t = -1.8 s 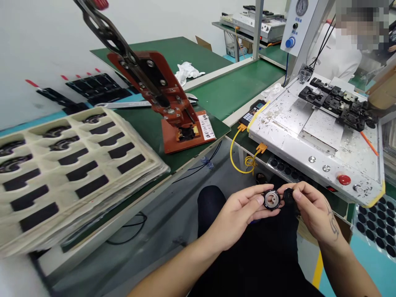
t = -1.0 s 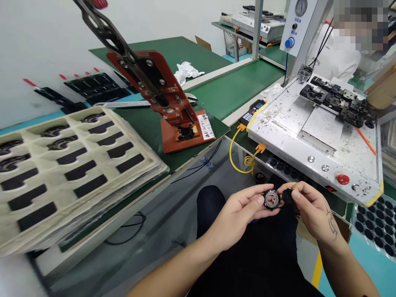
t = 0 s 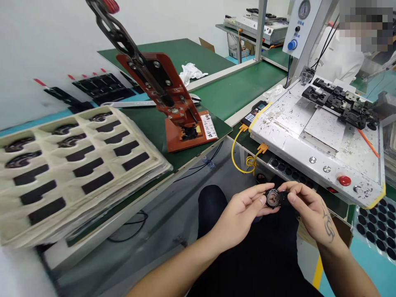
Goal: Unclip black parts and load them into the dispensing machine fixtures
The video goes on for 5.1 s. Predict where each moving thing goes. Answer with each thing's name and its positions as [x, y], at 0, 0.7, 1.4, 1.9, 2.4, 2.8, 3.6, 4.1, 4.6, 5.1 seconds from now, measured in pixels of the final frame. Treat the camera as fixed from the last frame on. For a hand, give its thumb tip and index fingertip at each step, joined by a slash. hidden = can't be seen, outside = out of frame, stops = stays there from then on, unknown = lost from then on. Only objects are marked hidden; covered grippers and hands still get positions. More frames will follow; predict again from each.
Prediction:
round black watch case: [273, 198] [274, 200] [275, 198] [272, 189] [268, 193] [266, 191] [153, 251] hidden hidden hidden
black round watch cover: [283, 198] [274, 198] [275, 195] [273, 187] [268, 190] [266, 190] [150, 250] hidden hidden hidden
left hand: [270, 196]/[276, 185] [273, 198]/[278, 186] [275, 205]/[280, 189] [271, 198]/[267, 176] [269, 200]/[268, 194] [265, 197]/[265, 198] [137, 269]/[159, 216] unknown
right hand: [289, 194]/[290, 203] [280, 197]/[282, 205] [279, 198]/[284, 207] [275, 192]/[277, 193] [271, 194]/[271, 192] [267, 194]/[268, 194] [154, 242]/[142, 252] unknown

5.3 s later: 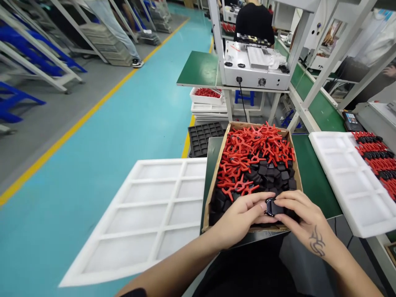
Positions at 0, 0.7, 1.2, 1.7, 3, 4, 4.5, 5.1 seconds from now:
black square foam pad: [277, 207] [274, 208] [274, 208] [274, 208] [266, 209] [272, 211] [275, 216] [271, 210]
red spring clamp: hidden hidden hidden hidden [274, 161] [283, 200] [285, 204] [295, 201]
left hand: [272, 204]/[276, 195] [273, 207]/[278, 196] [274, 207]/[280, 198] [275, 206]/[280, 200] [272, 213]/[272, 200] [274, 216]/[279, 202] [274, 220]/[283, 210] [277, 212]/[279, 198]
right hand: [280, 216]/[273, 208] [277, 216]/[272, 207] [277, 216]/[271, 209] [276, 216]/[271, 208] [277, 163]/[278, 167] [281, 196]/[286, 214] [284, 186]/[288, 218] [296, 206]/[290, 200]

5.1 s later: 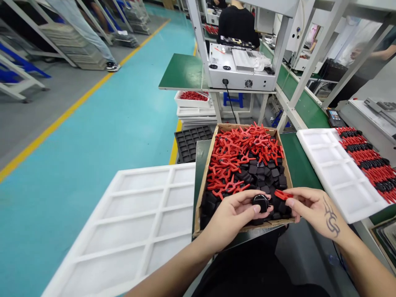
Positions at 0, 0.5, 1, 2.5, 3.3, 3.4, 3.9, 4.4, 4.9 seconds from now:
round black watch case: [260, 204] [262, 206] [263, 207] [284, 203] [290, 208] [289, 209] stops
black square foam pad: [260, 205] [262, 208] [262, 210] [285, 203] [292, 210] [290, 210] [287, 210] stops
red spring clamp: [283, 196] [279, 208] [276, 212] [294, 208] [302, 214] [300, 215] [296, 214] stops
red spring clamp: hidden hidden hidden [236, 155] [273, 202] [273, 201] [274, 203] stops
left hand: [265, 207]/[268, 194] [266, 210]/[268, 196] [268, 214]/[270, 201] [237, 155]/[233, 158] [270, 196]/[267, 192] [270, 197]/[267, 191] [270, 198]/[268, 193] stops
right hand: [284, 199]/[279, 196] [286, 211]/[277, 205] [280, 214]/[273, 211] [302, 209]/[293, 211] [309, 215]/[299, 215] [307, 214]/[297, 215] [302, 214]/[294, 213] [301, 215]/[293, 213] [300, 217]/[293, 214]

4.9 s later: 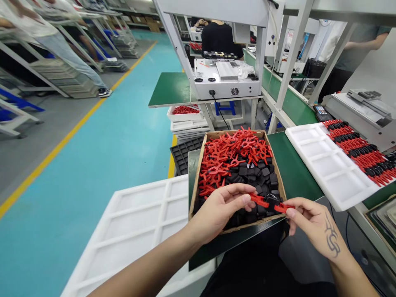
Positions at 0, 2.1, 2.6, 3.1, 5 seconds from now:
red spring clamp: [283, 208] [327, 130] [331, 130] hidden hidden
right hand: [285, 209]/[281, 208] [324, 130]/[327, 128] [327, 129]/[331, 126] [333, 185]/[326, 190] unknown

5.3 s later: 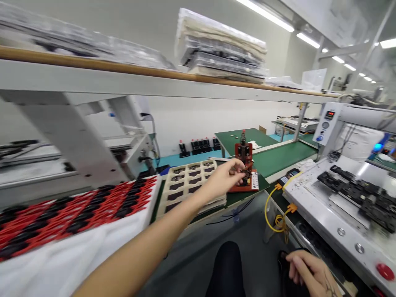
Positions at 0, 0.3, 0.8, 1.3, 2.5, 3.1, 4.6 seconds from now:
round black watch case: [242, 171] [335, 220] outside outside outside outside hidden
round black watch case: hidden hidden hidden hidden hidden [370, 184] [335, 272]
left hand: [244, 173]/[244, 170] [312, 219]/[320, 225] [367, 226]/[381, 234] outside/[389, 201] outside [374, 193]/[370, 185] [332, 284]/[342, 279]
right hand: [293, 258]/[284, 266] [320, 233]/[319, 210] [369, 237]/[370, 223] outside outside [391, 206]/[389, 204] [368, 288]/[359, 281]

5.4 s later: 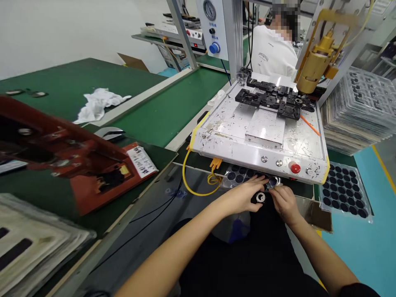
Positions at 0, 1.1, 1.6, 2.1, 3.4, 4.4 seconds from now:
round black watch case: [260, 197] [251, 203] [236, 215] [234, 220] [238, 220] [241, 221]
black round watch cover: [272, 185] [273, 198] [262, 206] [261, 212] [259, 212] [242, 219]
left hand: [259, 205]/[265, 196] [260, 214]/[252, 195] [233, 217]/[240, 202] [226, 220]/[238, 204] [231, 220]/[241, 204] [236, 223]/[244, 204]
right hand: [273, 193]/[266, 190] [273, 196]/[276, 196] [264, 201]/[268, 208] [262, 207]/[269, 214] [261, 206]/[265, 214] [249, 215]/[254, 222]

